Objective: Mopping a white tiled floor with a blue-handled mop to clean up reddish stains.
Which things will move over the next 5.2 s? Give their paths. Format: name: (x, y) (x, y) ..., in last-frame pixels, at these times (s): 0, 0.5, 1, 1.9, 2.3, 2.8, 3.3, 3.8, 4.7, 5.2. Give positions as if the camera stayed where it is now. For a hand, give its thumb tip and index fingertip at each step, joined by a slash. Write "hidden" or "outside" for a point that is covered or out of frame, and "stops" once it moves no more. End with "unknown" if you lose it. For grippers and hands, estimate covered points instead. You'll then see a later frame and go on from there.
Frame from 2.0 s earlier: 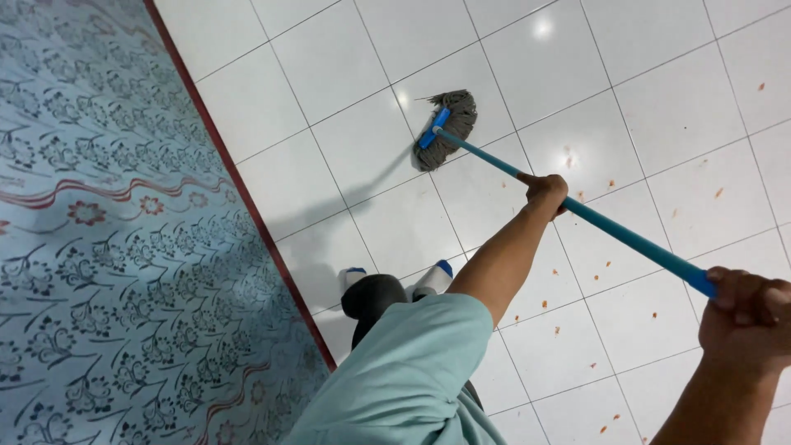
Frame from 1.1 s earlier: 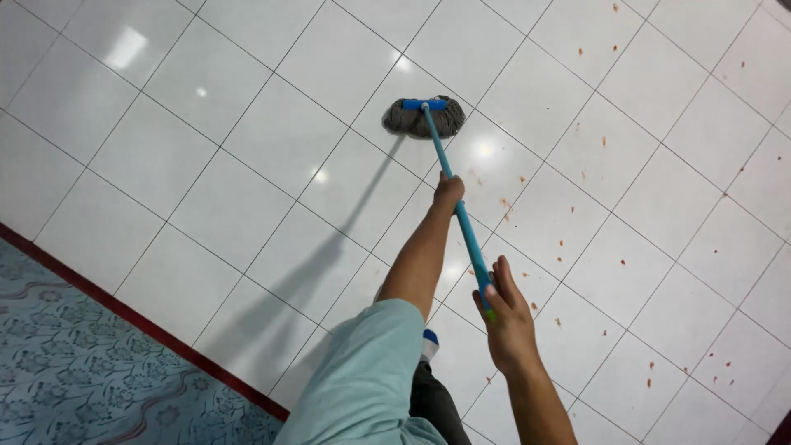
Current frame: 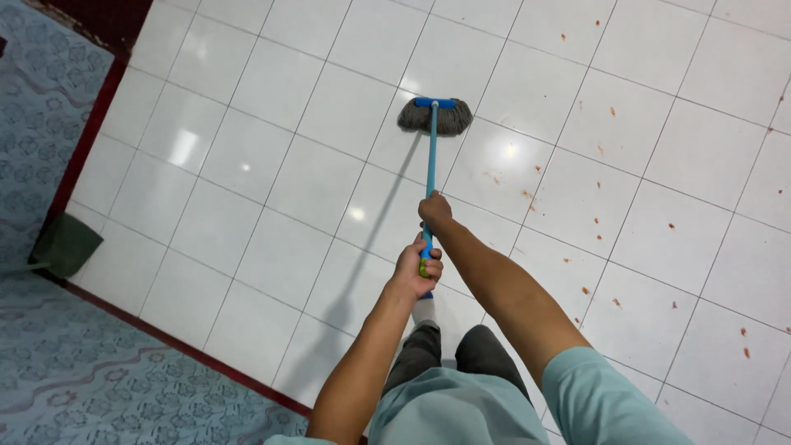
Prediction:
blue-handled string mop: (431, 167) (460, 74) outside (435, 53) outside outside outside outside outside outside
left hand: (423, 244)/(421, 235) (447, 139)/(447, 138) (469, 41)/(478, 44) (405, 143)/(410, 155) (450, 10)/(456, 19) outside outside outside outside outside
right hand: (427, 207)/(435, 198) (450, 114)/(458, 111) (471, 19)/(475, 23) (411, 117)/(427, 109) outside outside outside outside outside outside

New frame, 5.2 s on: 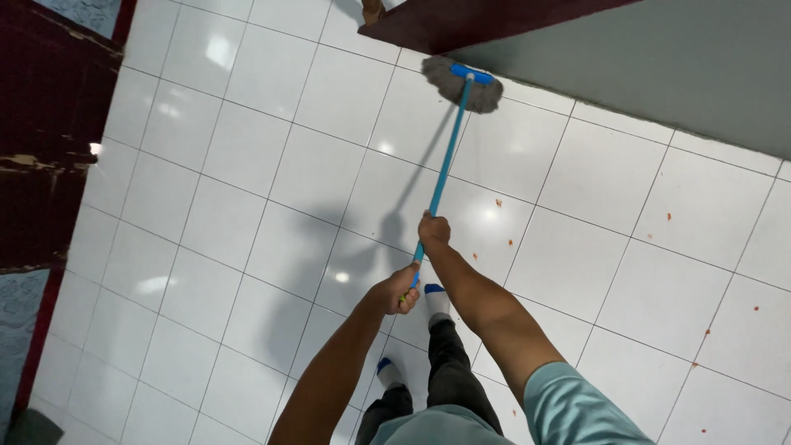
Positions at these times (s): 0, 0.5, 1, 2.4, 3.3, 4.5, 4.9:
blue-handled string mop: (447, 159) (522, 219) (535, 249) (598, 408) (513, 321) (576, 187) (563, 175)
left hand: (416, 260)/(418, 285) (504, 315)/(509, 342) (543, 307)/(547, 321) (634, 438)/(622, 441) (533, 338)/(527, 335) (572, 234)/(561, 207) (557, 224)/(548, 200)
right hand: (426, 212)/(423, 227) (502, 261)/(497, 271) (529, 346)/(530, 353) outside outside (586, 332)/(586, 322) (553, 312)/(558, 302)

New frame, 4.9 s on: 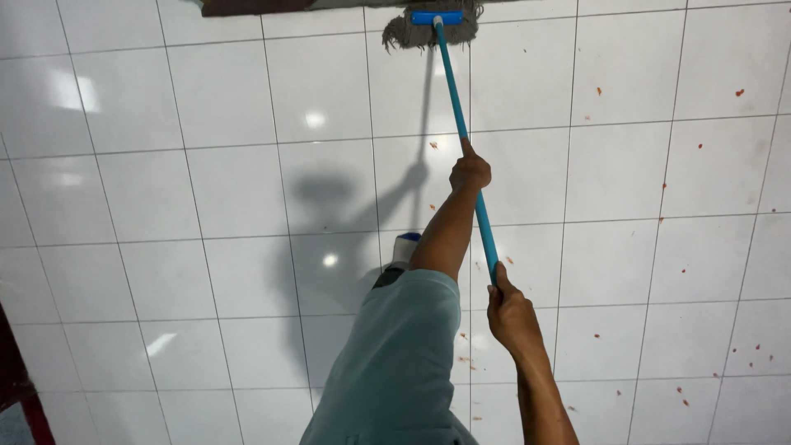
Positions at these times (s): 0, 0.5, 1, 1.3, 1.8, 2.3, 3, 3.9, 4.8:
blue-handled string mop: (459, 116) (449, 271) (468, 354) (480, 313) (413, 150) (408, 202) (462, 355) (428, 114) (474, 368)
left hand: (479, 163)/(462, 139) (475, 306)/(455, 270) (505, 402)/(478, 350) (521, 342)/(483, 302) (449, 183)/(423, 161) (442, 231)/(417, 205) (494, 400)/(466, 350) (447, 160)/(426, 134) (490, 411)/(471, 367)
right hand: (492, 287)/(497, 267) outside/(504, 422) outside outside (477, 305)/(479, 287) (464, 363)/(469, 336) outside (474, 273)/(478, 251) outside

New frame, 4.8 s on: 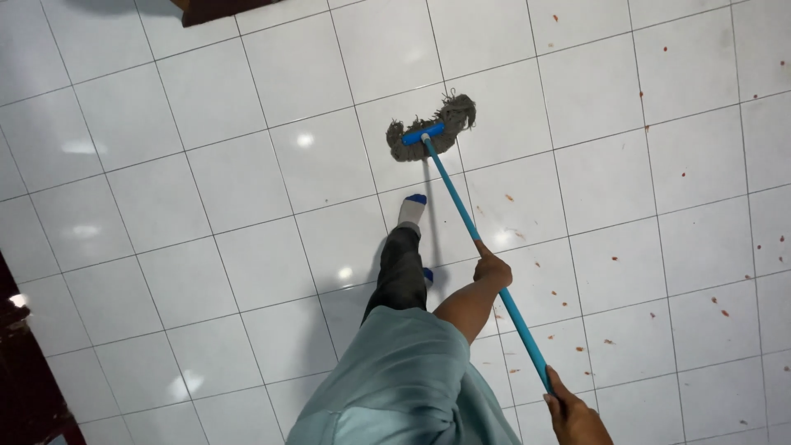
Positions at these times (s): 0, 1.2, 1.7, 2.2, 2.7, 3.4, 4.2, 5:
blue-handled string mop: (471, 226) (484, 158) (529, 313) (530, 282) (432, 143) (457, 301) (405, 220) (390, 253)
left hand: (498, 275)/(472, 240) (495, 202)/(473, 172) (547, 350)/(521, 314) (563, 325)/(528, 286) (469, 177)/(445, 162) (495, 338)/(467, 306) (445, 247)/(420, 225) (431, 290)/(405, 265)
right hand: (548, 393)/(550, 367) (536, 297)/(537, 274) outside outside/(639, 422) (509, 272)/(512, 253) outside/(549, 434) (483, 356)/(487, 327) (473, 406)/(472, 373)

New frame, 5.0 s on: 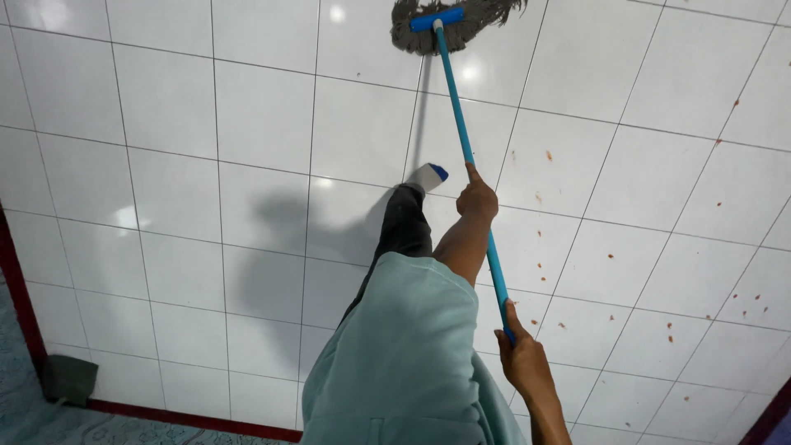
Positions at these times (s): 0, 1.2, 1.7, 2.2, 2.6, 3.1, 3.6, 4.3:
blue-handled string mop: (465, 138) (550, 47) (545, 205) (554, 263) (604, 100) outside outside (512, 150)
left hand: (483, 202)/(464, 164) (552, 111)/(534, 73) (552, 266)/(537, 222) (568, 319)/(547, 265) (601, 173)/(586, 129) outside outside (506, 208)/(494, 167)
right hand: (500, 332)/(508, 299) (588, 228)/(591, 207) (572, 401)/(579, 376) outside/(593, 440) (635, 291)/(634, 280) (636, 50)/(643, 46) (577, 52)/(585, 37) (512, 353)/(525, 322)

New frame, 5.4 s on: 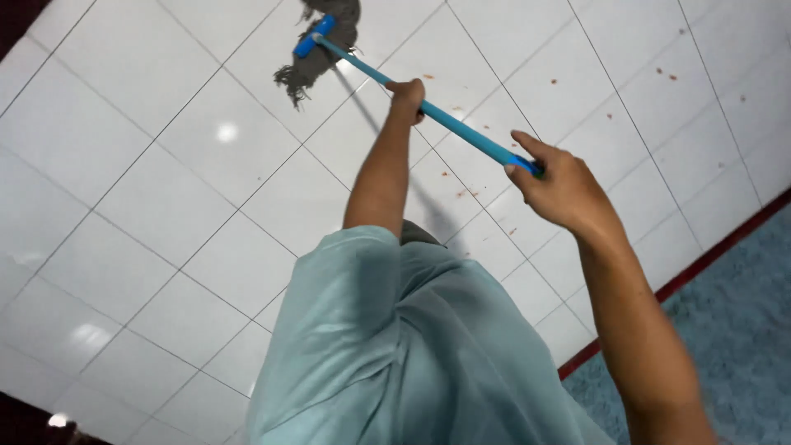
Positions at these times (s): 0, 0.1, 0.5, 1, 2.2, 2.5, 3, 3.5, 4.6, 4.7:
blue-handled string mop: (387, 82) (401, 83) (422, 107) (496, 183) (535, 294) (565, 388) (557, 380) (556, 374) (469, 325) (480, 341)
left hand: (417, 90)/(392, 91) (422, 89)/(399, 91) (458, 123)/(464, 130) (540, 214)/(543, 215) (607, 372)/(607, 370) outside outside/(622, 442) (626, 439)/(621, 436) (538, 397)/(552, 401) (550, 416)/(563, 421)
right hand: (516, 175)/(513, 143) (544, 170)/(535, 134) (578, 179)/(574, 153) (644, 234)/(620, 215) (507, 279)/(510, 285) (531, 355)/(536, 363) (532, 347)/(532, 349) (540, 347)/(537, 346) (473, 321)/(480, 321) (484, 337)/(490, 338)

